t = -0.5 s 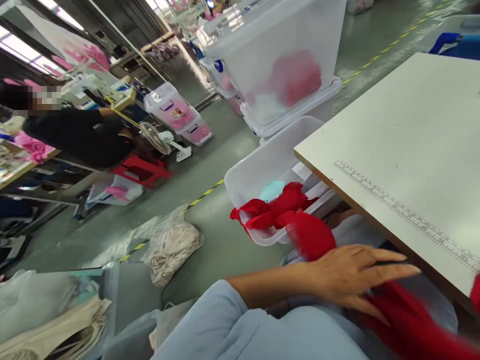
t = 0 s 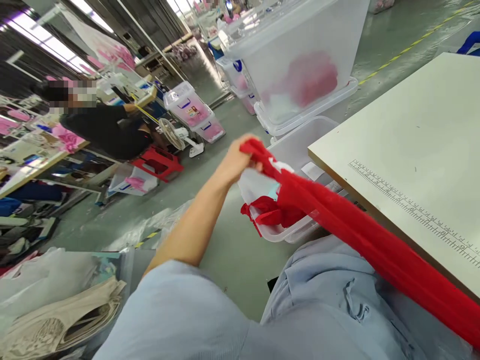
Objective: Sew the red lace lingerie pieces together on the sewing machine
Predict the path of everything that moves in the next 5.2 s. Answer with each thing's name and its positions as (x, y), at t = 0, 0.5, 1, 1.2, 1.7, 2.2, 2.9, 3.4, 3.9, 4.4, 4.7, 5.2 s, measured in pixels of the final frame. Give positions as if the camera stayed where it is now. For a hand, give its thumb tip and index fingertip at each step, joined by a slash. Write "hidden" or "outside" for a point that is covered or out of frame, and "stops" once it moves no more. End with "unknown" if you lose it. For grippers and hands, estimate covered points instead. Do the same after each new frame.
chain of red mesh fabric pieces: (330, 212) (355, 281) (382, 276) stops
left hand: (258, 147)/(266, 153) (323, 238)/(335, 244) outside outside outside outside unknown

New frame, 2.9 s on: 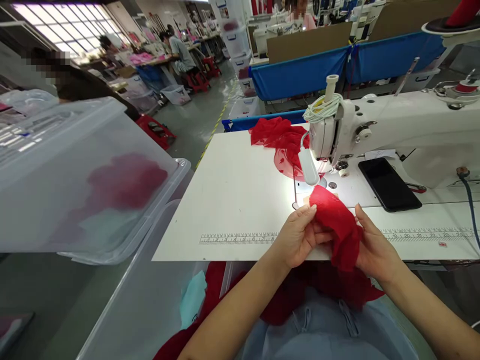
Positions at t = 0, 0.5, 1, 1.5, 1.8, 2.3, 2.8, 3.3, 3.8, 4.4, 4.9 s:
red lace and mesh cup piece: (336, 224) (334, 226) (335, 228) (331, 236) (333, 234) (334, 232) (327, 232) (332, 238) (332, 242) stops
left hand: (323, 204)/(327, 211) (324, 224)/(311, 225) (323, 223)/(319, 232) (318, 207)/(314, 215) (317, 208)/(313, 214) (322, 213)/(313, 216) (294, 198)/(300, 203) (315, 205)/(310, 206) (309, 202)/(316, 193) (320, 211)/(317, 192) (319, 209)/(317, 190)
right hand: (349, 205)/(327, 216) (353, 214)/(350, 217) (353, 217)/(347, 218) (335, 209)/(342, 213) (328, 203)/(338, 207) (359, 190)/(366, 187) (330, 205)/(317, 200) (336, 204)/(319, 197) (337, 201)/(320, 195) (337, 199)/(320, 192) (335, 196)/(321, 192)

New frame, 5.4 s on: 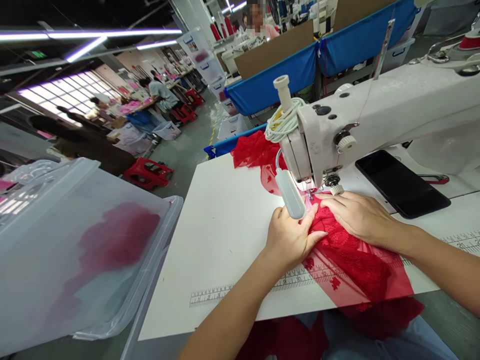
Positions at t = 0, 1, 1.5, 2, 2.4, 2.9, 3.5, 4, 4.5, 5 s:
red lace and mesh cup piece: (353, 256) (355, 250) (352, 246) (354, 246) (354, 247) (351, 246) (349, 242) (350, 243) (352, 241) (347, 239)
left hand: (321, 230)/(316, 204) (333, 250)/(320, 214) (326, 239)/(317, 209) (328, 238)/(315, 227) (334, 249)/(321, 217) (334, 248)/(319, 216) (326, 235)/(314, 207) (327, 236)/(316, 224) (331, 246)/(320, 216) (332, 248)/(320, 216)
right hand: (333, 208)/(321, 206) (350, 211)/(337, 221) (350, 205)/(333, 216) (348, 211)/(332, 221) (352, 211)/(338, 221) (351, 208)/(333, 218) (342, 204)/(329, 212) (352, 214)/(333, 221) (349, 209)/(339, 217) (337, 200)/(345, 198)

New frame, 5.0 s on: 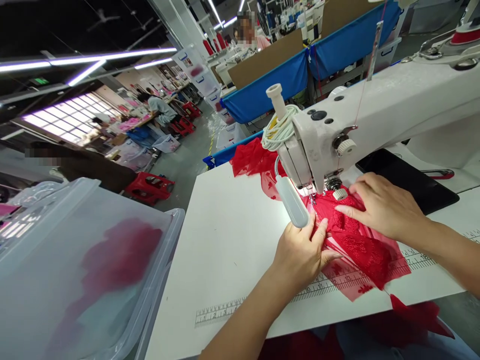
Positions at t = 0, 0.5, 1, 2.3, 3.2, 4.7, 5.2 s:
red lace and mesh cup piece: (355, 243) (354, 235) (353, 236) (351, 230) (340, 223) (337, 209) (341, 201)
left hand: (340, 254)/(324, 221) (339, 255)/(325, 221) (339, 254)/(325, 220) (349, 252)/(324, 224) (337, 249)/(343, 249) (312, 225)/(312, 222) (306, 215)/(308, 220)
right hand: (341, 203)/(349, 200) (338, 198)/(341, 201) (350, 199)/(349, 190) (349, 200)/(342, 188) (375, 218)/(366, 225) (341, 204)/(347, 215) (359, 200)/(334, 193)

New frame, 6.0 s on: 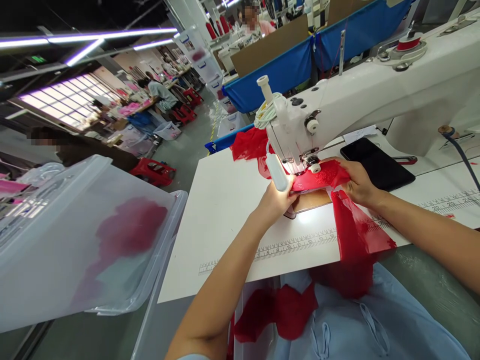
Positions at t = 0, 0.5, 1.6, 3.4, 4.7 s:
red lace and mesh cup piece: (320, 178) (321, 185) (320, 207) (318, 205) (318, 202)
left hand: (295, 193)/(291, 192) (293, 192)/(295, 199) (295, 199)/(305, 193) (296, 200)/(304, 199) (319, 221)/(307, 194)
right hand: (332, 179)/(312, 170) (329, 183)/(314, 178) (317, 189)/(318, 197) (324, 184)/(315, 194) (320, 182)/(324, 194)

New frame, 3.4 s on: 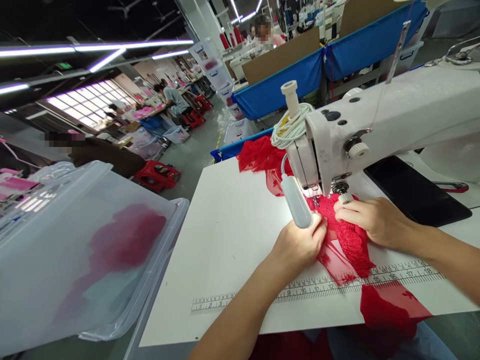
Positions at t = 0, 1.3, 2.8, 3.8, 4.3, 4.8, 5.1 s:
red lace and mesh cup piece: (342, 237) (343, 234) (336, 218) (334, 209) (336, 219) (339, 228) (338, 227)
left hand: (314, 228)/(323, 226) (347, 262)/(327, 221) (305, 218)/(320, 217) (327, 220)/(314, 224) (311, 226)/(314, 236) (332, 250)/(327, 224) (328, 251)/(326, 225)
right hand: (350, 212)/(337, 222) (346, 210)/(349, 224) (343, 219)/(344, 225) (345, 205)/(347, 216) (347, 223)/(331, 221) (359, 219)/(345, 229) (356, 213)/(352, 227)

